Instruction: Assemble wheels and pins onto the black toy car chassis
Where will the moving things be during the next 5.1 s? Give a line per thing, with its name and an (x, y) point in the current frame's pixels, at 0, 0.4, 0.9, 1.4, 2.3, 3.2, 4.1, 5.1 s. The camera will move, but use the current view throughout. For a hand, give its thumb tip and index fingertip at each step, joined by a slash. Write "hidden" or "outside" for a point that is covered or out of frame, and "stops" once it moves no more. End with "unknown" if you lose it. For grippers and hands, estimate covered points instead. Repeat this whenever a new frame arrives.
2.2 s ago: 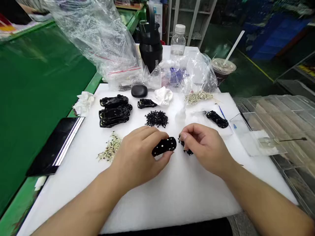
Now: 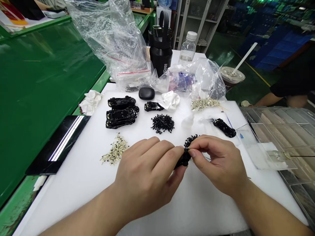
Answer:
black toy car chassis: (182, 159) (181, 162) (178, 164) (171, 164) (170, 166) (171, 164) (172, 161) (172, 162)
left hand: (180, 162)/(182, 153) (181, 165)/(184, 157) (180, 168)/(189, 157) (176, 161)/(181, 157) (175, 162)/(179, 155) (172, 161)/(177, 157) (176, 159)/(178, 160) (176, 160)/(178, 161)
right hand: (192, 152)/(191, 156) (190, 154)/(192, 158) (191, 155)/(190, 160) (184, 158)/(185, 164) (184, 161)/(188, 169) (183, 158)/(184, 164) (183, 160)/(185, 163) (183, 163)/(186, 164)

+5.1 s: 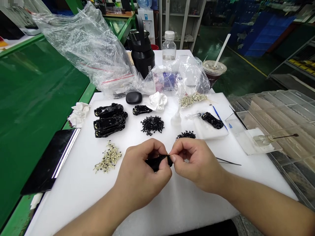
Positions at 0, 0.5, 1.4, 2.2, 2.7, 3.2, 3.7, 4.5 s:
black toy car chassis: (158, 162) (161, 159) (160, 159) (163, 164) (164, 161) (164, 162) (166, 161) (169, 162)
left hand: (162, 160)/(164, 161) (165, 159)/(165, 159) (164, 159)/(164, 159) (169, 158)/(165, 156) (167, 160)/(167, 157) (168, 161)/(169, 160) (169, 159)/(170, 158) (172, 160)/(169, 158)
right hand: (170, 161)/(172, 162) (171, 158)/(173, 161) (170, 156)/(172, 160) (171, 158)/(170, 162) (171, 154)/(173, 163) (173, 159)/(176, 164) stops

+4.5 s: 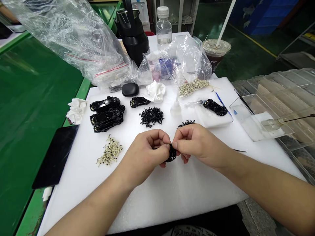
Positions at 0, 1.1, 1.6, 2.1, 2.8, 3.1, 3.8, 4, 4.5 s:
black toy car chassis: (168, 153) (167, 151) (165, 151) (160, 152) (162, 151) (162, 152) (165, 152) stops
left hand: (171, 151)/(169, 148) (168, 147)/(172, 144) (167, 149)/(169, 141) (164, 148)/(166, 142) (168, 147)/(167, 143) (167, 147)/(167, 145) (168, 148)/(169, 146) (169, 149)/(169, 146) (170, 148)/(167, 144)

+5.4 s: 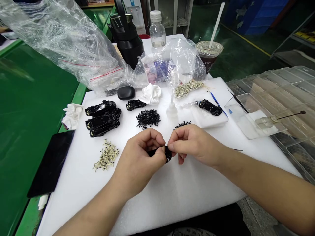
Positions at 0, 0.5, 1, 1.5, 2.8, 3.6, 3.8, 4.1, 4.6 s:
black toy car chassis: (161, 154) (156, 151) (147, 147) (145, 151) (158, 154) stops
left hand: (163, 150)/(164, 146) (160, 145)/(154, 141) (153, 139)/(146, 137) (151, 144)/(146, 140) (161, 150)/(161, 142) (161, 153)/(161, 145) (162, 150)/(161, 144) stops
right hand: (171, 150)/(171, 153) (187, 125)/(193, 130) outside outside (166, 149)/(170, 154) stops

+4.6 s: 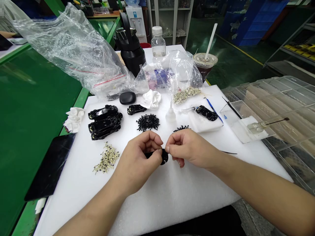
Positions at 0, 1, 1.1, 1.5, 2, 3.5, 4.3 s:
right hand: (167, 153)/(170, 155) (167, 153)/(170, 155) (168, 154)/(170, 156) (167, 154)/(169, 156) (167, 155)/(169, 156) (169, 146)/(171, 152) (168, 156)/(170, 159)

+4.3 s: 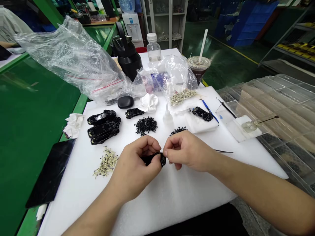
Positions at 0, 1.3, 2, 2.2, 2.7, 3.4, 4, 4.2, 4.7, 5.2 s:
left hand: (159, 157)/(158, 153) (162, 149)/(158, 146) (163, 153)/(158, 149) (164, 155)/(159, 149) (163, 155)/(160, 144) (161, 158)/(161, 147) (160, 157)/(162, 148) (161, 156)/(161, 145) stops
right hand: (165, 157)/(167, 160) (167, 148)/(168, 156) (164, 149)/(170, 155) (164, 150)/(170, 157) (165, 149)/(171, 158) (167, 152)/(168, 158) (167, 152)/(168, 158) (169, 152)/(168, 157) (167, 151)/(167, 156) (165, 149)/(167, 155)

